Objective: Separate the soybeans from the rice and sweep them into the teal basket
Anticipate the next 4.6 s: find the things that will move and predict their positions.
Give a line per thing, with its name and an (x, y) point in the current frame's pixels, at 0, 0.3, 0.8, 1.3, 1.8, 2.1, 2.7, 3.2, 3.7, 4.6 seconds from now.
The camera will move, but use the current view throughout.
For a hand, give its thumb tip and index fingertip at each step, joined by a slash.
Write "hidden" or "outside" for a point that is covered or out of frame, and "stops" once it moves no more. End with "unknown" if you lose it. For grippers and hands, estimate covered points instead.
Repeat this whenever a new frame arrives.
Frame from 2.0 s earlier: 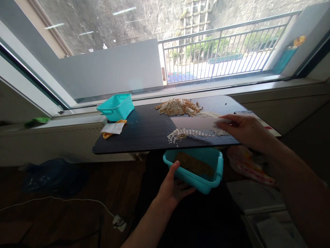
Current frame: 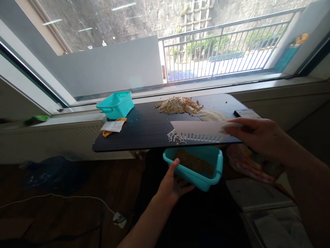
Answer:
teal plastic basket with soybeans: (193, 166) (192, 166) (192, 166) (192, 166) (192, 166) (191, 168) (182, 172) (182, 172) (183, 172) (187, 173)
white slotted plastic scraper: (200, 132) (197, 134) (195, 136) (198, 130) (193, 125) (195, 128) (193, 124) stops
small bunch of rice grains: (179, 137) (175, 138) (177, 137) (177, 136) (182, 132) (181, 130) (185, 127) (185, 127) (185, 126) (184, 123)
left hand: (176, 158)/(183, 164) (176, 158)/(183, 163) (176, 158)/(182, 164) (175, 158)/(182, 164) (175, 159)/(183, 164) (175, 159)/(181, 165) (172, 164)/(172, 166) (169, 163)/(173, 165) (170, 161)/(173, 163) (170, 163)/(176, 167)
right hand: (224, 129)/(222, 128) (221, 131)/(218, 130) (219, 133)/(216, 132) (220, 128)/(218, 129) (216, 127)/(213, 124) (220, 138)/(216, 134) (222, 134)/(218, 126) (222, 131)/(219, 123) (222, 129)/(219, 121) (217, 124)/(214, 124)

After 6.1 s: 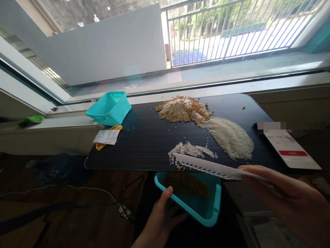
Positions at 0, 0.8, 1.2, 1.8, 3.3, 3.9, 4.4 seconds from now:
teal plastic basket with soybeans: (189, 195) (188, 194) (190, 192) (191, 189) stops
white slotted plastic scraper: (209, 167) (212, 159) (212, 151) (205, 164) (203, 171) (194, 144) (195, 147)
small bunch of rice grains: (188, 151) (180, 154) (182, 153) (179, 161) (182, 159) (187, 152) (188, 154)
right hand: (247, 175)/(242, 175) (250, 171)/(245, 167) (243, 161)/(240, 157) (240, 173)/(235, 165) (241, 182)/(234, 172) (220, 146)/(216, 141) (225, 150)/(219, 143)

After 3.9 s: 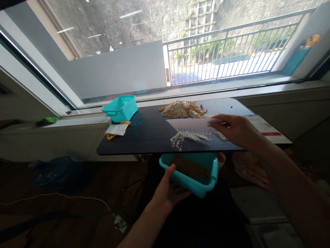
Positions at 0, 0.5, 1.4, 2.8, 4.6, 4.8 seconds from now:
teal plastic basket with soybeans: (189, 172) (189, 172) (189, 172) (189, 175) (203, 195) (202, 192)
white slotted plastic scraper: (192, 127) (192, 127) (192, 131) (189, 135) (225, 117) (213, 125)
left hand: (173, 165)/(181, 169) (172, 164)/(180, 169) (172, 164)/(180, 169) (172, 168)/(180, 172) (178, 186)/(188, 189) (178, 183)/(187, 187)
right hand: (211, 123)/(209, 123) (214, 123)/(211, 124) (213, 126)/(210, 128) (204, 136)/(200, 134) (239, 118)/(236, 117) (234, 125)/(232, 123)

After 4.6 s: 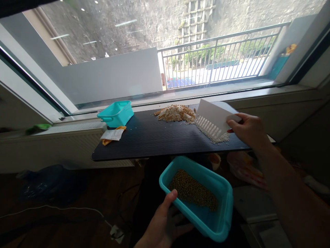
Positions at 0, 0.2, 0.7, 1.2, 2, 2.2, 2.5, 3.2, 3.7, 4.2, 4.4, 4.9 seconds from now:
teal plastic basket with soybeans: (197, 196) (196, 192) (196, 186) (194, 180) (191, 179) (192, 179) (193, 178) (194, 178) (194, 179) (198, 180) (196, 181) (184, 180)
white slotted plastic scraper: (215, 120) (204, 128) (210, 115) (194, 113) (186, 115) (187, 116) (191, 111) (180, 114) (187, 120) (192, 126) (185, 128) (181, 128)
left hand: (174, 188)/(184, 190) (173, 185)/(182, 189) (174, 178)/(184, 183) (174, 172)/(177, 175) (171, 169)/(174, 170) (170, 166)/(175, 169) (170, 169)/(175, 170) (172, 167)/(177, 173) (173, 166)/(183, 174) (178, 167)/(187, 174) (175, 168)/(184, 174) (164, 169)/(173, 174)
right hand: (227, 120)/(225, 119) (223, 127)/(221, 125) (226, 116)/(224, 113) (206, 112)/(204, 111) (204, 120)/(201, 119) (206, 120)/(202, 119) (207, 113)/(204, 113) (194, 112)/(193, 112) (203, 119)/(201, 119) (208, 126)/(208, 128) (202, 128)/(200, 130) (200, 128)/(197, 128)

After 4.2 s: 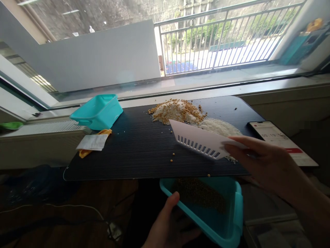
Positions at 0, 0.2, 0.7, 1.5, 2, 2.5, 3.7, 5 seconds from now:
teal plastic basket with soybeans: (203, 207) (200, 208) (184, 205) (189, 205) stops
white slotted plastic scraper: (200, 140) (190, 143) (183, 143) (208, 126) (208, 126) (207, 125) hidden (213, 129)
left hand: (177, 189)/(188, 192) (173, 191)/(184, 192) (159, 191)/(171, 192) (164, 191)/(176, 192) (166, 191)/(177, 191) stops
right hand: (226, 145)/(223, 144) (216, 148)/(212, 148) (215, 149)/(207, 147) (240, 133)/(233, 131) (237, 129)/(230, 127) (237, 129)/(230, 128) unknown

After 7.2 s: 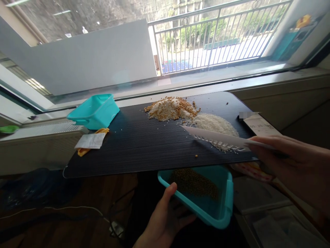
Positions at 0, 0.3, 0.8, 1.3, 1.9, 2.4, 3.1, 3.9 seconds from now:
teal plastic basket with soybeans: (197, 194) (197, 194) (190, 194) (189, 194) (189, 194) (189, 193) (189, 194) hidden
white slotted plastic scraper: (218, 140) (208, 130) (196, 116) (194, 117) (190, 123) (195, 131) (204, 166) (164, 109)
left hand: (174, 181)/(184, 182) (173, 181)/(183, 183) (167, 183)/(177, 184) stops

